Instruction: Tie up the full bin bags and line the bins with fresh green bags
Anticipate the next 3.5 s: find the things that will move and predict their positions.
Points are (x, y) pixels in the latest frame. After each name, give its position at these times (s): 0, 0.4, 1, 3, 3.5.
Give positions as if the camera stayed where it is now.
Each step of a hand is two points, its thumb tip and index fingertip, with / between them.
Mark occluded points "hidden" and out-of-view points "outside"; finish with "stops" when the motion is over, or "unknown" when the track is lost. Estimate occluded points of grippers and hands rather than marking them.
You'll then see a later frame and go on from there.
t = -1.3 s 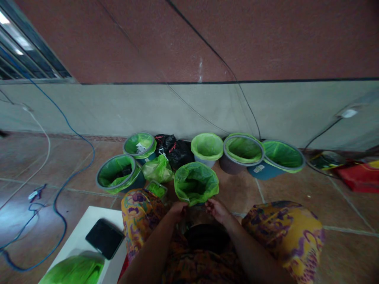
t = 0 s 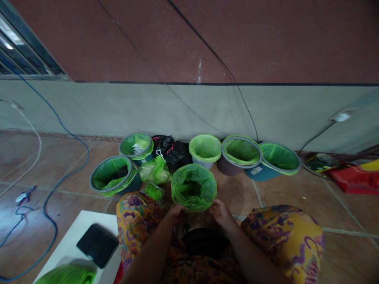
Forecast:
right hand: (213, 200)/(212, 201) (211, 195)/(213, 199) (203, 175)/(202, 171) (212, 181)/(211, 182) (196, 187)/(193, 185)

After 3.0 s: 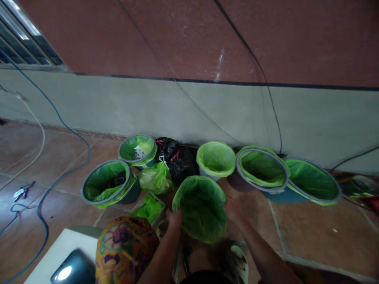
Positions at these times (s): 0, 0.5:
right hand: (223, 204)/(222, 204) (204, 210)/(200, 206)

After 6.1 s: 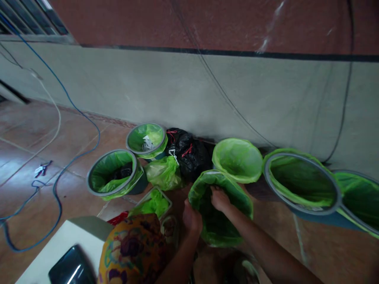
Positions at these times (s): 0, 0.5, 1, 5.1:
grey bin rim ring: (302, 183) (302, 183) (302, 183) (221, 207)
left hand: (193, 212)/(192, 203) (197, 212)/(183, 199) outside/(130, 252) (203, 169)/(206, 172)

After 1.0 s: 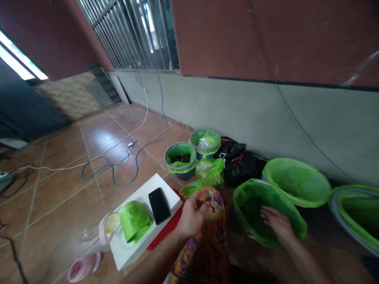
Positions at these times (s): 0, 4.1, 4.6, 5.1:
grey bin rim ring: (360, 221) (266, 210) (262, 210) (261, 209)
left hand: (210, 204)/(209, 192) (254, 173)/(257, 178) (247, 181)/(247, 183) (248, 181)/(247, 183)
right hand: (264, 211)/(262, 208) (293, 234)/(288, 241) (285, 233)/(281, 243) (293, 240)/(292, 239)

